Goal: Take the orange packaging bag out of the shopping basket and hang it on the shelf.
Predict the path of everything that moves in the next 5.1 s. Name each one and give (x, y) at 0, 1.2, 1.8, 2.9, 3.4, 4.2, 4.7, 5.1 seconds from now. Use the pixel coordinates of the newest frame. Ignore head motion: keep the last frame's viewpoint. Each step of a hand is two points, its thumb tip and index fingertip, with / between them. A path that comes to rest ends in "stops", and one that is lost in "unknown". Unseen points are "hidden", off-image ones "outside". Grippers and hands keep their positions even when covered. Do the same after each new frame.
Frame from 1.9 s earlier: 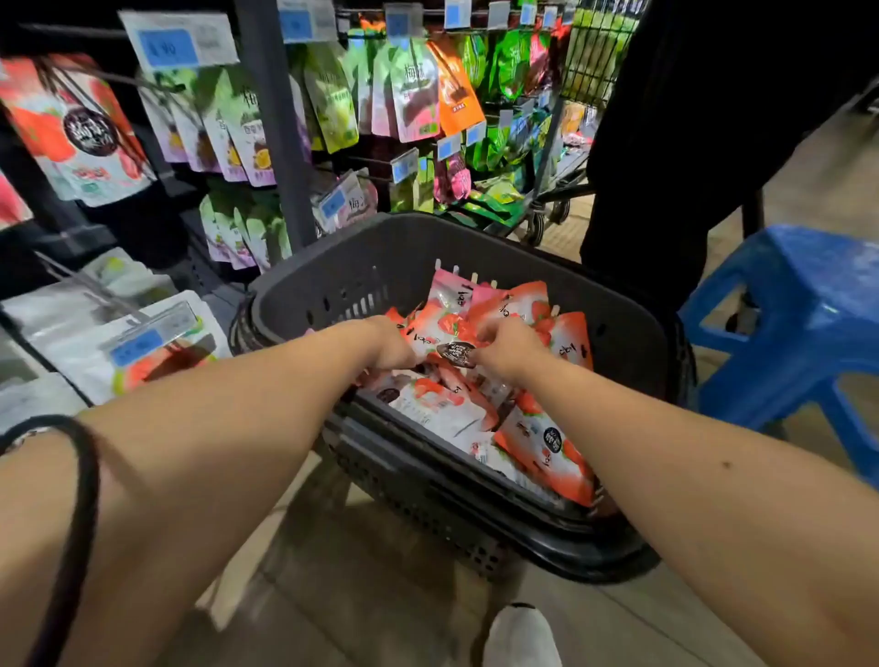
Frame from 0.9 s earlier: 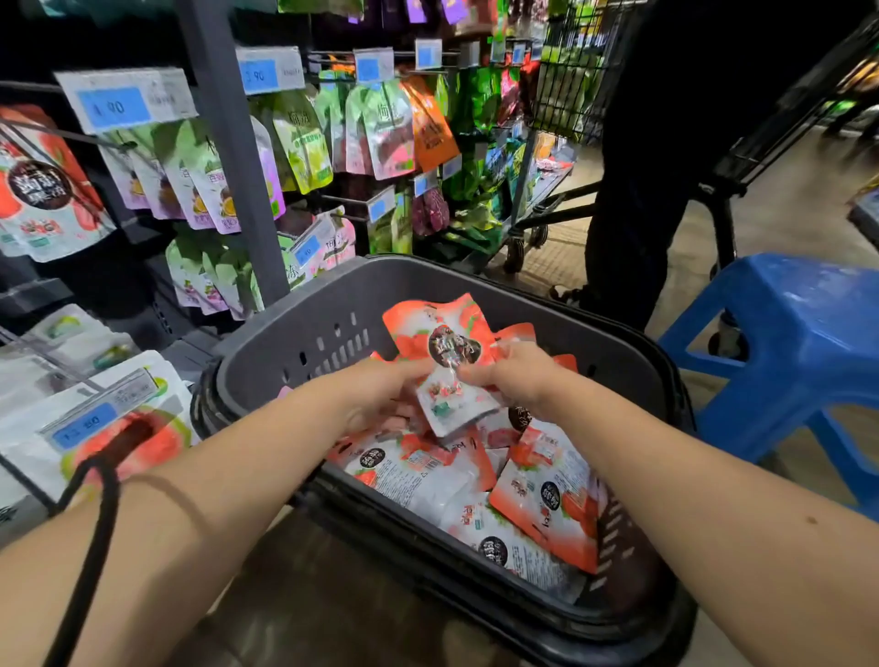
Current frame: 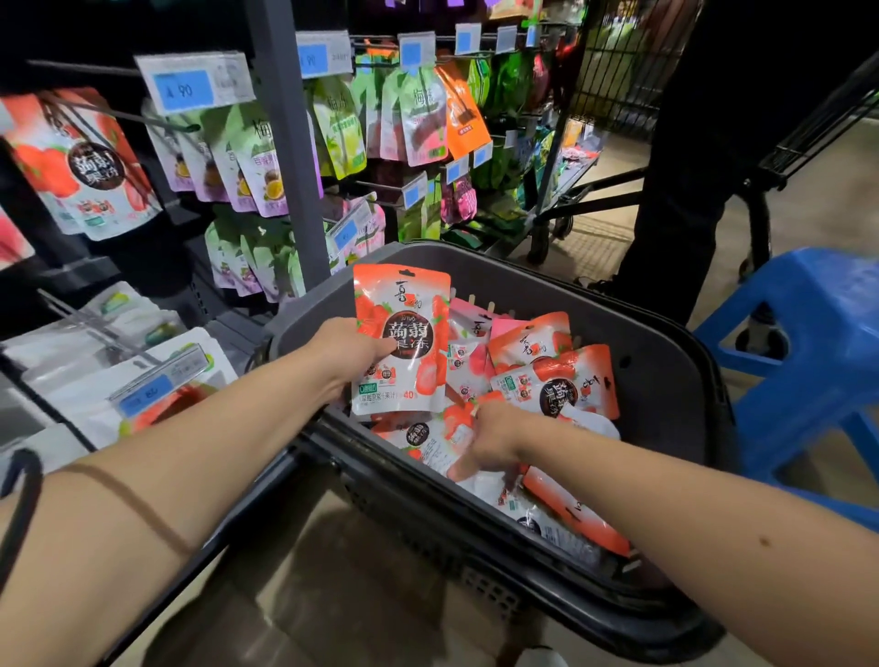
orange konjac jelly pouch: (400, 340) (380, 304) (381, 314) (343, 251) (165, 319) outside outside outside
orange konjac jelly pouch: (474, 433) (424, 328) (424, 333) (407, 280) (235, 352) (32, 350) (30, 339) (39, 327)
orange konjac jelly pouch: hidden (487, 440) (486, 432) (447, 395) (280, 377) (11, 320) (51, 292) (59, 277)
left hand: (395, 347)/(392, 347) (427, 309)/(431, 315) (399, 331)/(407, 329) (359, 269)/(356, 302) (223, 275)/(191, 342) outside/(11, 352) (7, 308)/(36, 327) outside/(47, 322)
right hand: (446, 480)/(477, 437) (417, 368)/(417, 319) (458, 469)/(467, 429) (470, 310)/(455, 270) (232, 267)/(268, 166) (80, 328)/(158, 335) (132, 314)/(131, 297) (134, 299)/(127, 282)

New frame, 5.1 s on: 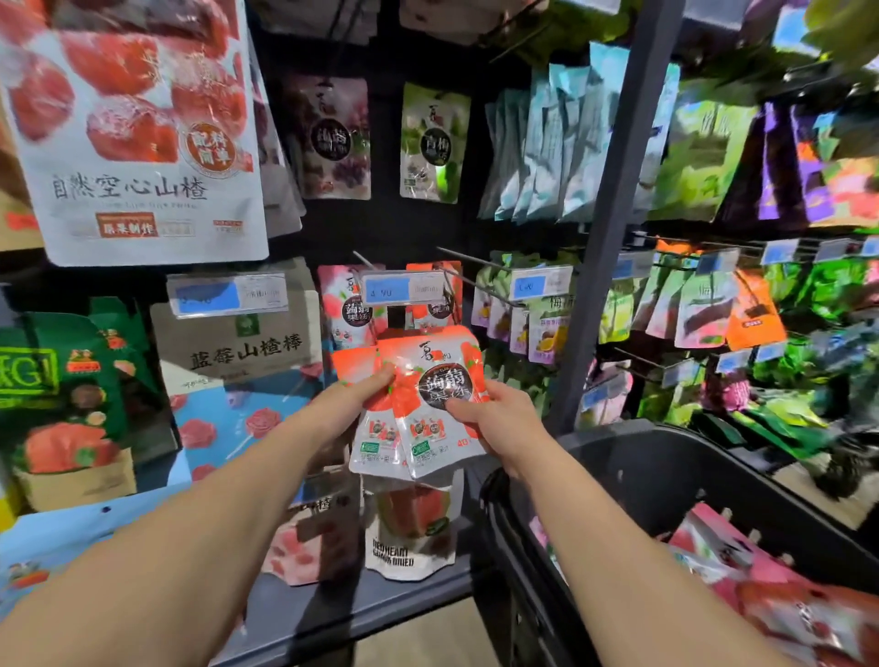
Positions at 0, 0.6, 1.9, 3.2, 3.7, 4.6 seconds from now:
orange konjac jelly pouch: (371, 406) (386, 378) (363, 364) (373, 357) (420, 373) (424, 399)
orange konjac jelly pouch: (401, 410) (427, 389) (406, 384) (422, 373) (471, 392) (509, 360)
orange konjac jelly pouch: (439, 396) (493, 370) (492, 350) (462, 309) stops
left hand: (404, 368)/(402, 406) (413, 351)/(407, 381) (387, 353)/(382, 383) (400, 359)/(406, 367) (450, 366)/(435, 395) (431, 357)/(416, 379)
right hand: (450, 409)/(450, 397) (506, 387)/(520, 367) (506, 364)/(536, 343) (467, 340)/(464, 350) (475, 416)/(506, 365) (524, 377)/(545, 325)

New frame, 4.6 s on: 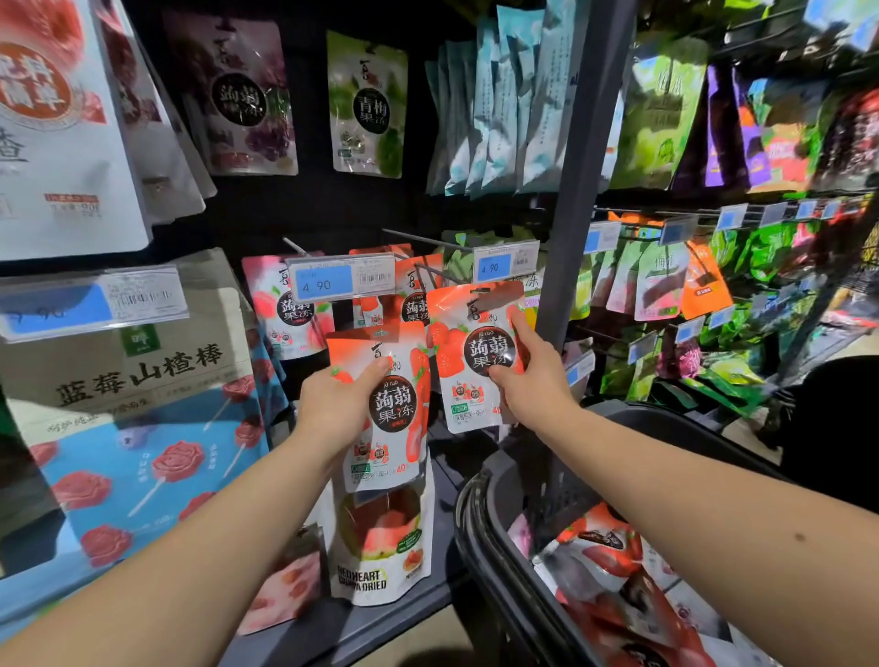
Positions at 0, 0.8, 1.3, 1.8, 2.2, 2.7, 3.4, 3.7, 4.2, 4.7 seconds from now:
orange konjac jelly pouch: (382, 408) (372, 384) (373, 389) (419, 393) (480, 367) (479, 355) (479, 352) (473, 352) (470, 351) (451, 340)
orange konjac jelly pouch: (479, 355) (424, 302) (414, 299) (426, 292) stops
left hand: (386, 358)/(371, 386) (374, 352)/(371, 351) (374, 354)/(362, 367) (435, 347)/(418, 367) (467, 375)/(435, 329) (460, 360)/(446, 321) (457, 365)/(440, 313) (452, 365)/(432, 312) (453, 359)/(428, 310) (424, 364)/(420, 337)
right hand: (494, 369)/(512, 309) (432, 327)/(438, 284) (423, 324)/(432, 285) (441, 380)/(451, 348) (503, 356)/(517, 318) (500, 346)/(512, 321) (504, 334)/(528, 317) (499, 338)/(517, 330) (495, 333)/(510, 309) (449, 378)/(466, 341)

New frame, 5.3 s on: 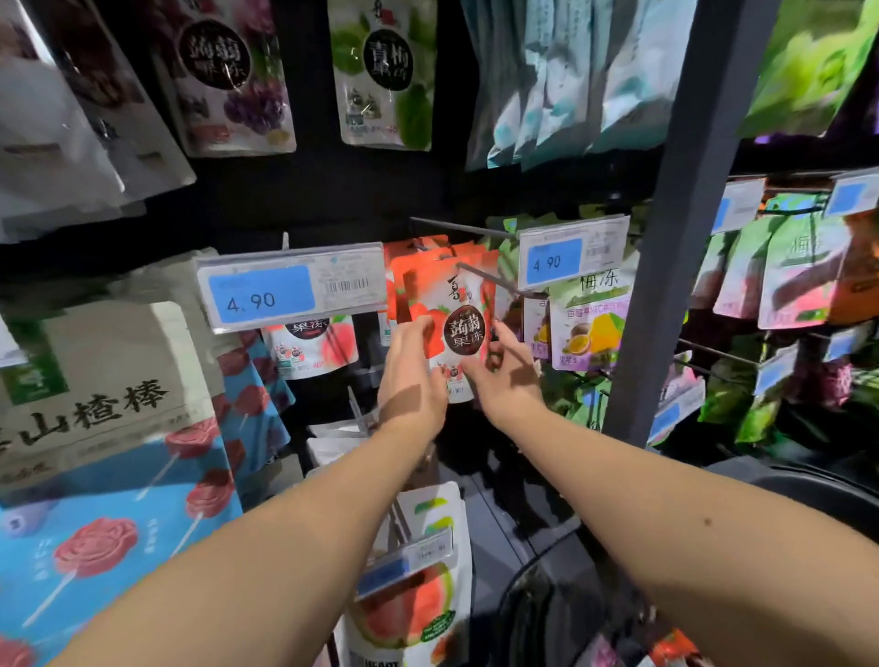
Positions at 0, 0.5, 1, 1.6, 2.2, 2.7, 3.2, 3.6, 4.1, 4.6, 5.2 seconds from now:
orange konjac jelly pouch: (455, 326) (437, 312) (434, 309) (449, 318) stops
left hand: (428, 371)/(434, 318) (420, 351)/(413, 304) (415, 348)/(405, 303) (485, 445)/(485, 402) outside outside outside outside outside outside outside
right hand: (457, 358)/(483, 323) (458, 354)/(457, 318) (448, 346)/(461, 327) (507, 448)/(519, 399) outside outside outside outside outside outside outside

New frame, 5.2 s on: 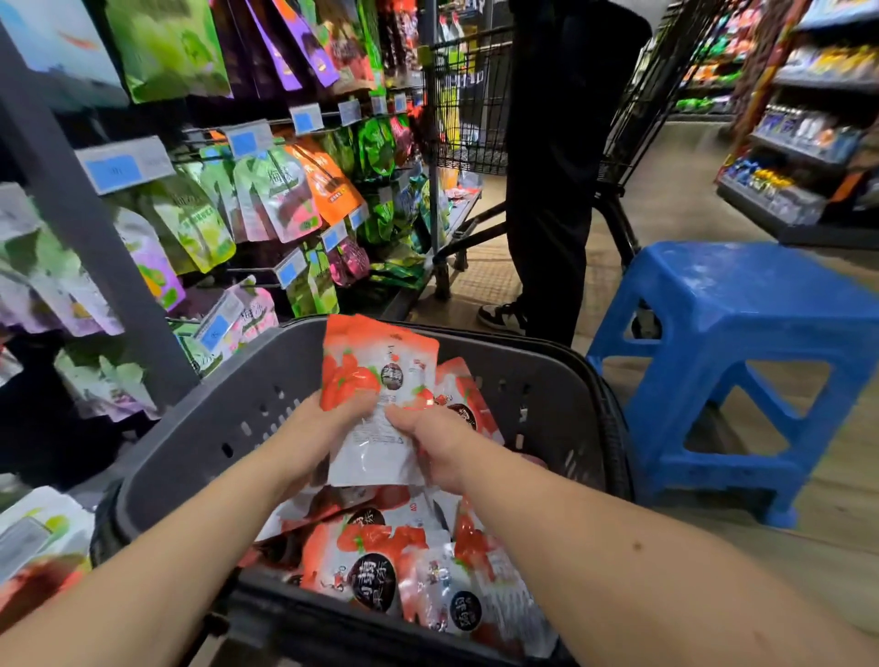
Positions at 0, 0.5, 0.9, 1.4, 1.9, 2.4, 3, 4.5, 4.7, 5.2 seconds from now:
orange konjac jelly pouch: (382, 402) (329, 422) (294, 419) (246, 402) (125, 445) outside outside outside outside outside
orange konjac jelly pouch: (338, 364) (265, 395) (216, 401) (82, 401) outside hidden hidden outside outside outside
orange konjac jelly pouch: (463, 406) (438, 412) (420, 408) (388, 383) (235, 418) hidden outside outside outside outside
left hand: (381, 400)/(380, 409) (328, 424)/(326, 428) (298, 422)/(297, 425) (259, 394)/(251, 407) (149, 437)/(140, 467) outside outside outside outside outside
right hand: (377, 415)/(380, 422) (428, 433)/(456, 412) (430, 441)/(450, 407) (401, 381)/(401, 365) (278, 407)/(272, 397) outside outside (38, 368)/(79, 324) (36, 374)/(77, 329) outside/(32, 333)

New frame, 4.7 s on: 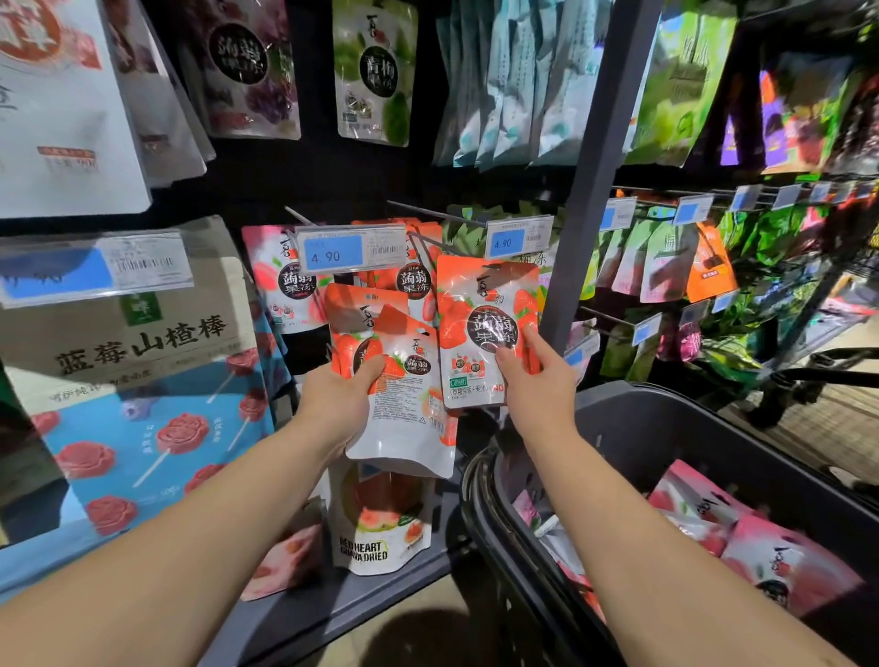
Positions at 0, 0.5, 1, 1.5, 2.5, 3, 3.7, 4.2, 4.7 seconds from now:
orange konjac jelly pouch: (407, 389) (387, 386) (373, 384) (379, 382) (445, 369) (405, 402) (487, 357) (494, 325) (490, 329)
orange konjac jelly pouch: (356, 341) (324, 341) (315, 340) (318, 344) (392, 375) (363, 363) (406, 369) (427, 365) (430, 370)
orange konjac jelly pouch: (486, 330) (456, 309) (429, 284) (416, 278) stops
left hand: (380, 353)/(380, 380) (349, 357)/(343, 384) (355, 342)/(335, 381) (348, 349)/(340, 389) (399, 343)/(392, 390) (371, 369)/(380, 395) (429, 349)/(426, 367) (461, 382)/(454, 377) (463, 385)/(458, 373)
right hand: (498, 346)/(522, 324) (446, 343)/(480, 310) (416, 316)/(448, 283) (404, 305)/(438, 272) (451, 364)/(471, 365) (400, 433)/(404, 420) (496, 377)/(519, 317) (504, 347)/(533, 308) (499, 346)/(522, 308)

